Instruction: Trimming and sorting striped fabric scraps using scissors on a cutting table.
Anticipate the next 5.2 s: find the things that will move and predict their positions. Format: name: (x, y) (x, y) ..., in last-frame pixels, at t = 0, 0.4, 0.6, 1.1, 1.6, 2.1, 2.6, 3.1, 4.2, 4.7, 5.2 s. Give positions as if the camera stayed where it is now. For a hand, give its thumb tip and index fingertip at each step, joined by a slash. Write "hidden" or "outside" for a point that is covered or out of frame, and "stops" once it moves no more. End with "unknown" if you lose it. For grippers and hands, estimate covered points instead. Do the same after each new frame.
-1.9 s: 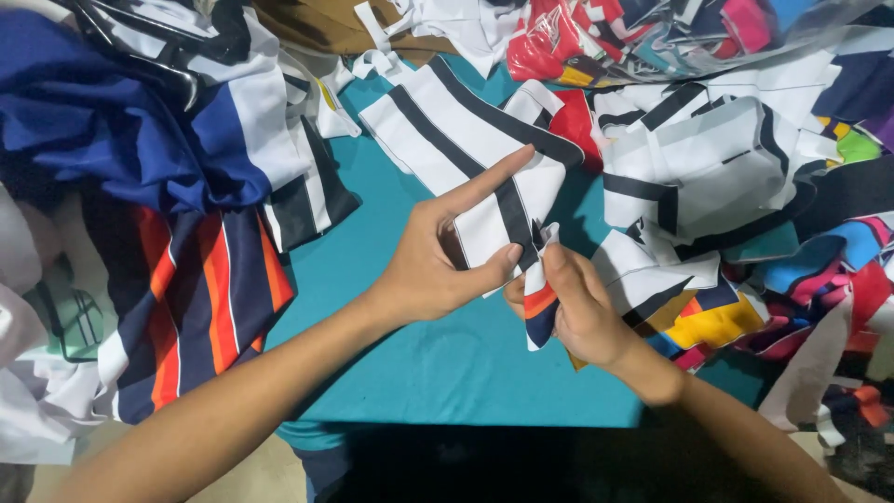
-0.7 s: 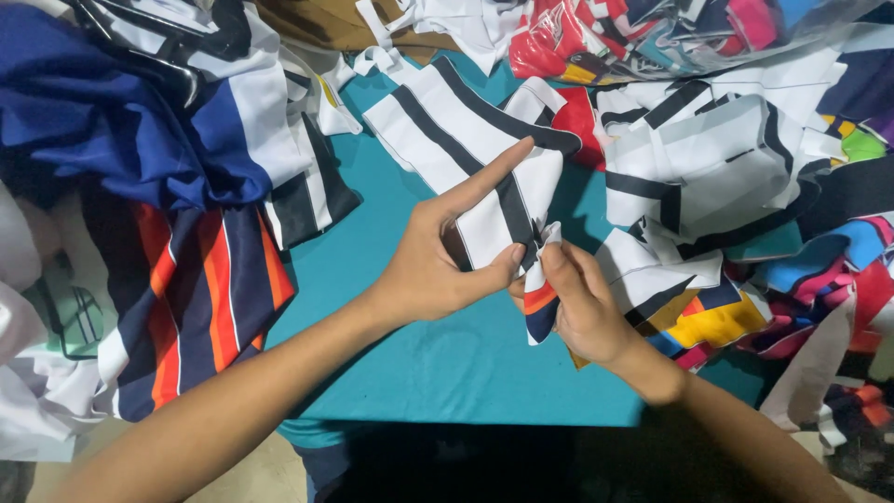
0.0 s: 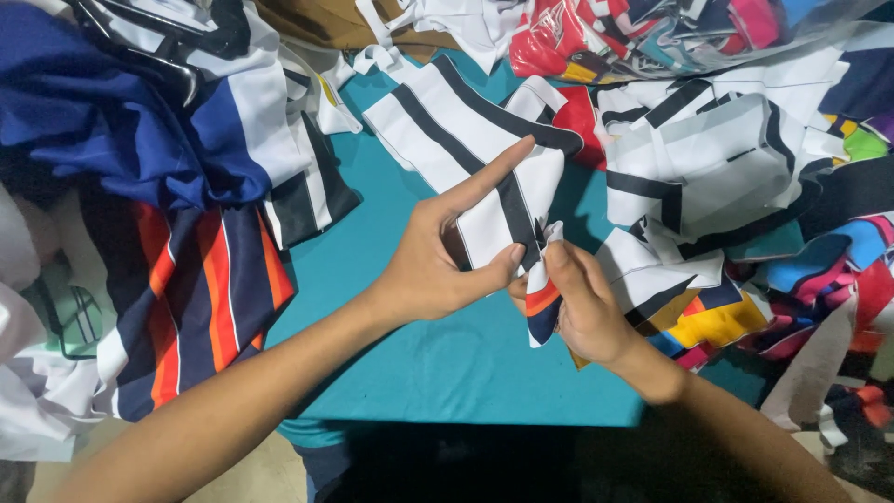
right hand: (552, 247)/(519, 267) (552, 247)/(520, 273) (551, 249)/(531, 272) (549, 249)/(528, 266) (548, 248)/(532, 269) (553, 247)/(527, 249) (551, 245)/(528, 251) (552, 245)/(524, 247) (550, 246)/(522, 250) (549, 245)/(528, 262) (551, 245)/(527, 249)

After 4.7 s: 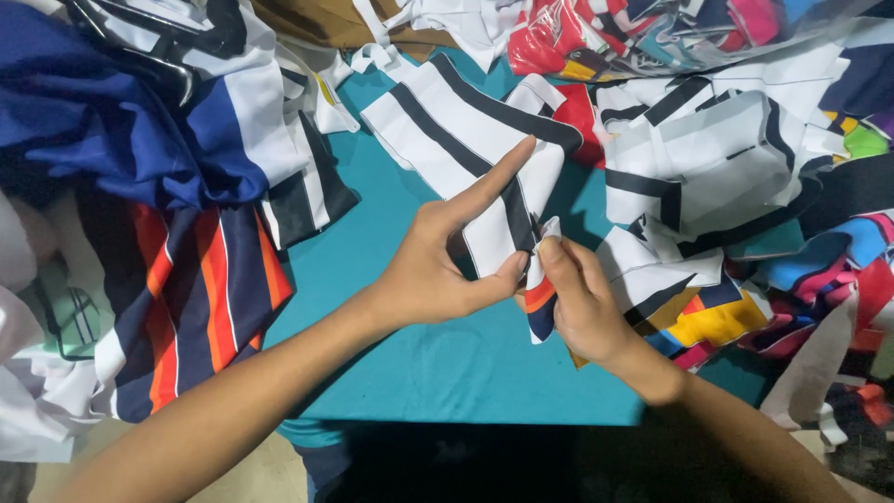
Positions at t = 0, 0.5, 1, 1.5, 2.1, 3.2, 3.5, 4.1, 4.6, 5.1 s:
left hand: (526, 258)/(528, 144) (527, 257)/(528, 145) (525, 258)/(526, 141) (525, 259)/(528, 145) (525, 262)/(528, 147) (526, 267)/(533, 153) (524, 266)/(532, 151) (523, 270)/(537, 156) (522, 274)/(538, 161) (521, 276)/(539, 164)
right hand: (548, 244)/(528, 261) (551, 244)/(526, 248) (547, 245)/(523, 251) (545, 246)/(535, 272) (547, 242)/(530, 262) (552, 245)/(532, 255) (551, 246)/(536, 243) (550, 244)/(532, 269) (552, 244)/(536, 271) (552, 244)/(545, 275)

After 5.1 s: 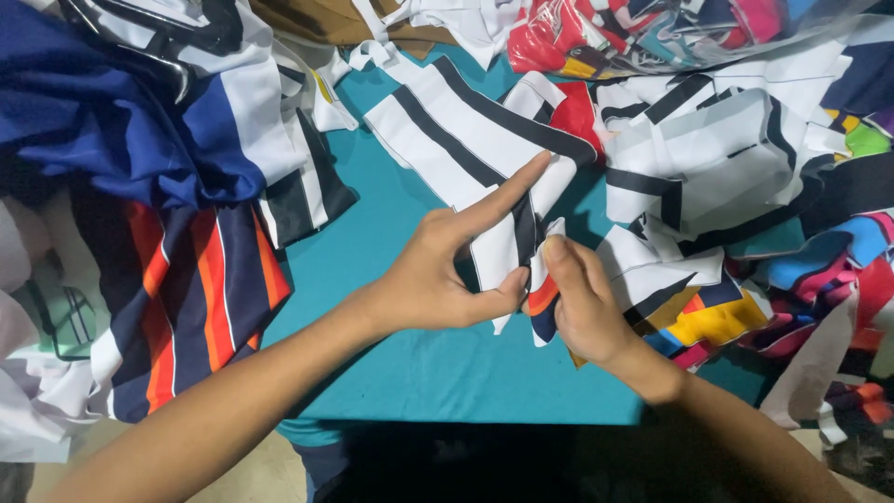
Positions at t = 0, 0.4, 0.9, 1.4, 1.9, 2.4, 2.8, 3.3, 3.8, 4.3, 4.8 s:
left hand: (521, 275)/(540, 162) (520, 276)/(543, 166) (521, 279)/(542, 160) (524, 277)/(539, 157) (523, 275)/(536, 155) (522, 280)/(539, 161) (523, 280)/(542, 163) (521, 280)/(543, 166) (521, 284)/(544, 170) (524, 286)/(547, 173) (525, 287)/(550, 180)
right hand: (553, 243)/(545, 274) (555, 242)/(548, 279) (554, 240)/(550, 279) (555, 241)/(551, 277) (552, 239)/(556, 284) (554, 241)/(542, 270) (554, 240)/(547, 274) (553, 240)/(549, 276) (553, 241)/(545, 275) (557, 239)/(538, 270) (556, 240)/(529, 263)

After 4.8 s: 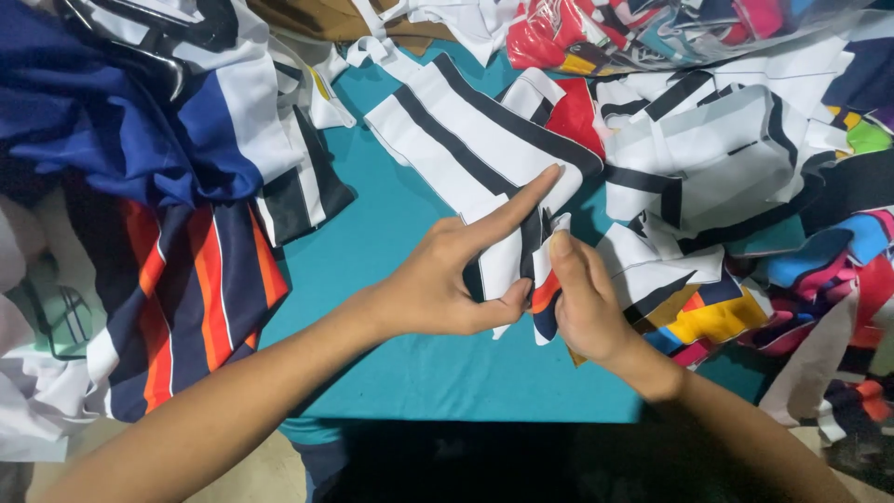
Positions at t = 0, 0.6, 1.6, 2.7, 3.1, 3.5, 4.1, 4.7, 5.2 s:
white fabric piece with black stripes: (496, 168) (497, 169) (484, 179) (471, 165) (479, 170) (490, 170) (480, 163) (481, 156) (480, 170)
thread snips wrapped in striped cloth: (545, 281) (544, 280) (602, 221) (630, 201) (535, 284) (542, 275) (547, 266) (546, 272) (546, 279)
left hand: (524, 286)/(550, 179) (525, 288)/(551, 181) (512, 211)/(524, 141) (508, 219)/(530, 153) (499, 209)/(508, 134) (519, 227)/(527, 148) (519, 212)/(533, 168) (507, 204)/(513, 166) (507, 214)/(510, 146)
right hand: (556, 239)/(529, 262) (557, 238)/(545, 268) (553, 223)/(578, 219) (579, 190)/(591, 176) (545, 235)/(506, 289) (562, 235)/(511, 275) (572, 223)/(518, 266) (563, 230)/(522, 265) (557, 237)/(522, 284)

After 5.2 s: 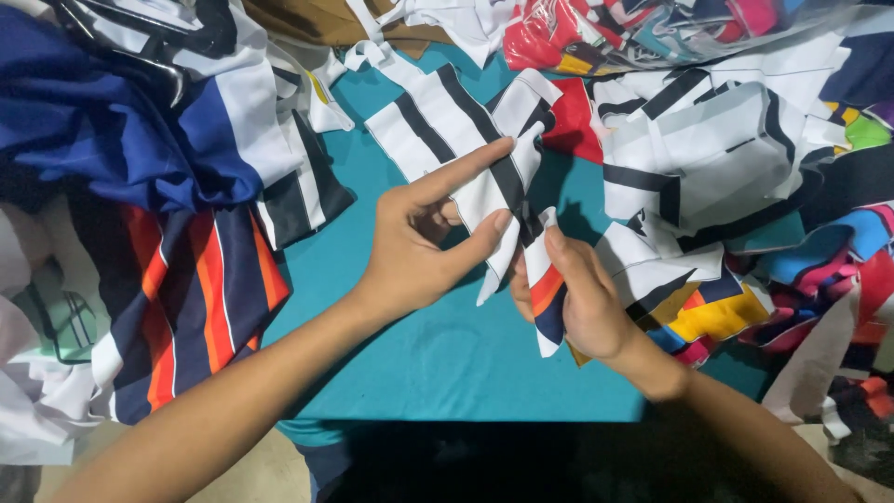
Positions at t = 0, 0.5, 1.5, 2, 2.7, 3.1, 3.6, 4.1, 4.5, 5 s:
white fabric piece with black stripes: (475, 170) (487, 165) (491, 166) (495, 167) (494, 166) (494, 165) (493, 164) (493, 162) (478, 163) (473, 166)
left hand: (502, 214)/(504, 146) (510, 221)/(516, 149) (509, 231)/(522, 159) (511, 239)/(528, 167) (517, 247)/(538, 172) (514, 247)/(530, 167) (514, 247)/(529, 165) (517, 245)/(531, 162) (516, 223)/(518, 155) (518, 213)/(506, 147)
right hand: (553, 237)/(519, 284) (562, 229)/(522, 274) (564, 229)/(528, 274) (561, 224)/(532, 278) (561, 225)/(527, 271) (562, 225)/(521, 262) (560, 226)/(519, 263) (557, 220)/(520, 255) (555, 232)/(528, 275) (546, 243)/(526, 268)

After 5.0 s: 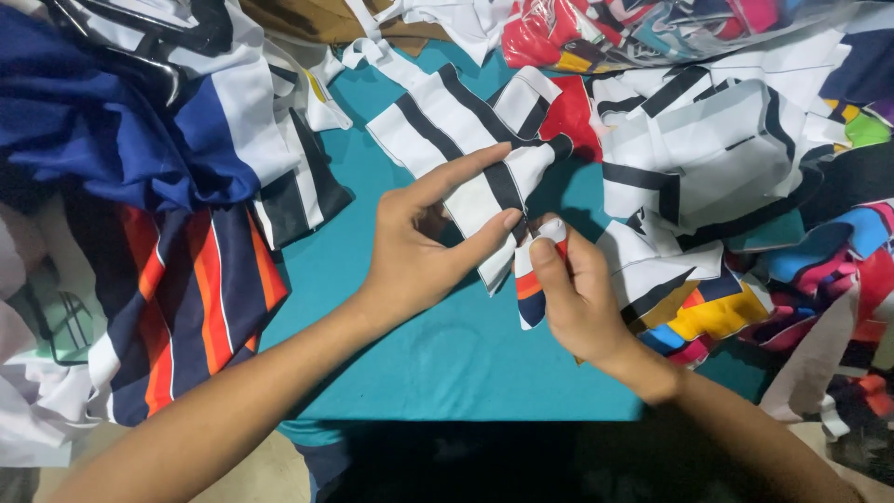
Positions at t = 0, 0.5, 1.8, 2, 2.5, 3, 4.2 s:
white fabric piece with black stripes: (472, 165) (467, 165) (487, 160) (489, 161) (489, 159) (491, 161) (494, 167)
left hand: (518, 212)/(506, 146) (515, 205)/(504, 147) (526, 239)/(519, 162) (529, 240)/(522, 163) (528, 239)/(519, 162) (532, 245)/(523, 169) (535, 252)/(532, 179)

